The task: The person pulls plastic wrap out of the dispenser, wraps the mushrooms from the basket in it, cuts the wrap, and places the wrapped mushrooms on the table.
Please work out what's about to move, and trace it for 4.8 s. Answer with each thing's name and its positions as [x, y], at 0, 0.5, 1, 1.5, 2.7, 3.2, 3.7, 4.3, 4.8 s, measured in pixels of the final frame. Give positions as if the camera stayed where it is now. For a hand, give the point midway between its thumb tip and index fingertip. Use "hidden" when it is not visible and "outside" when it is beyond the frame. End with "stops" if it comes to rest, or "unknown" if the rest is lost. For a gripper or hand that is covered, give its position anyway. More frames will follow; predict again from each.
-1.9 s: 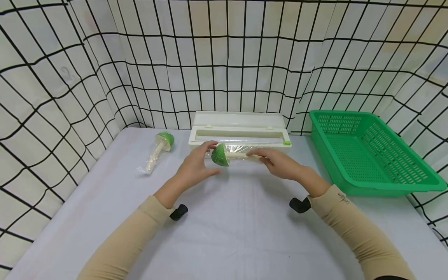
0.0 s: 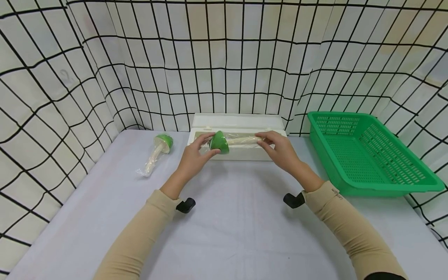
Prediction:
green-capped toy mushroom: [227, 142] [228, 137] [229, 132] [229, 129] [228, 125] [229, 123] [229, 122] stops
sheet of clear plastic wrap: [240, 142] [241, 139] [242, 136] [241, 134] [242, 131] stops
left hand: [210, 142] [209, 136] [210, 132] [209, 129] [209, 126] [209, 125] [208, 124] stops
right hand: [248, 139] [250, 134] [252, 130] [252, 126] [255, 123] [255, 122] [256, 121] stops

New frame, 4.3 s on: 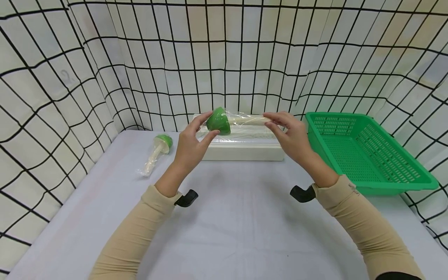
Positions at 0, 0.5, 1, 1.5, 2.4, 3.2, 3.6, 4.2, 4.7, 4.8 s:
green-capped toy mushroom: [228, 121] [228, 119] [229, 119] [229, 121] [228, 125] [229, 131] [230, 139] [232, 158] [232, 177] [232, 178]
sheet of clear plastic wrap: [242, 128] [242, 127] [242, 127] [242, 128] [242, 131] [243, 137] [243, 143] [243, 156] [243, 170] [243, 171]
left hand: [207, 122] [207, 121] [207, 121] [207, 123] [205, 128] [206, 135] [206, 142] [209, 161] [211, 177] [211, 179]
right hand: [256, 121] [257, 119] [259, 118] [261, 121] [263, 126] [267, 133] [268, 141] [267, 161] [263, 178] [262, 179]

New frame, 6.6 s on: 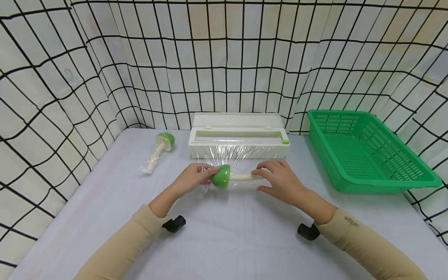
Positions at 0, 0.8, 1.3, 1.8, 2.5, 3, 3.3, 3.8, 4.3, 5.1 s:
green-capped toy mushroom: [229, 177] [229, 170] [227, 168] [229, 168] [230, 166] [231, 168] [232, 168] [255, 168] stops
sheet of clear plastic wrap: [239, 166] [238, 162] [237, 161] [238, 161] [238, 160] [240, 161] [240, 161] [214, 158] stops
left hand: [209, 171] [199, 162] [209, 168] [211, 167] [210, 165] [212, 165] [212, 163] [211, 155] [227, 144] [268, 144]
right hand: [247, 181] [246, 175] [245, 172] [245, 169] [245, 166] [250, 171] [254, 172] [268, 152] [272, 141] [271, 141]

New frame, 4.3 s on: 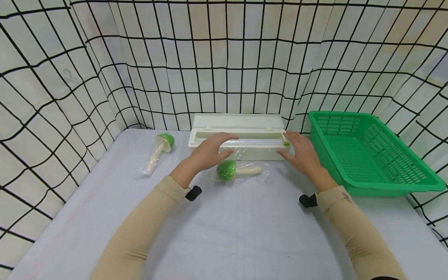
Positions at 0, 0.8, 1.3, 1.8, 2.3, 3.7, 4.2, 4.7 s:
small green slide cutter: [286, 144] [286, 144] hidden hidden hidden [276, 143] [274, 143] [272, 143]
left hand: [227, 145] [269, 145] [278, 147] [281, 144] [273, 145] [267, 143] [264, 143] [262, 143]

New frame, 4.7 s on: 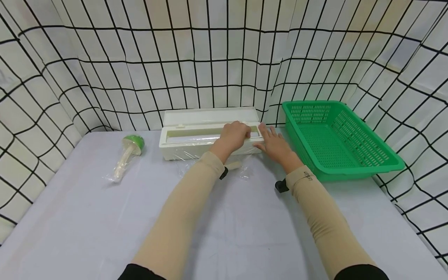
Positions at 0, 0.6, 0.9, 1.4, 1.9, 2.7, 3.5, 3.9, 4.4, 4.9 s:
small green slide cutter: [247, 138] [246, 138] [246, 139] [244, 138] [236, 139] [203, 141] [191, 142] [184, 143] [165, 144] [162, 144]
left hand: [237, 138] [238, 137] [238, 138] [236, 138] [227, 138] [198, 142] [185, 144] [176, 144] [158, 145] [157, 145]

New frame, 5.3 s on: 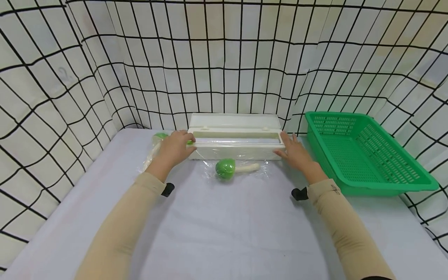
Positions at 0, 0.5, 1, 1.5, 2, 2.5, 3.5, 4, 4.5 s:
sheet of clear plastic wrap: [238, 161] [238, 161] [239, 161] [236, 162] [236, 164] [236, 164] [239, 173] stops
left hand: [187, 145] [189, 147] [191, 147] [189, 149] [187, 155] [190, 155] [193, 171] [198, 177] [208, 178]
right hand: [269, 141] [269, 144] [268, 149] [263, 159] [263, 162] [264, 159] [262, 179] [257, 181] [252, 178]

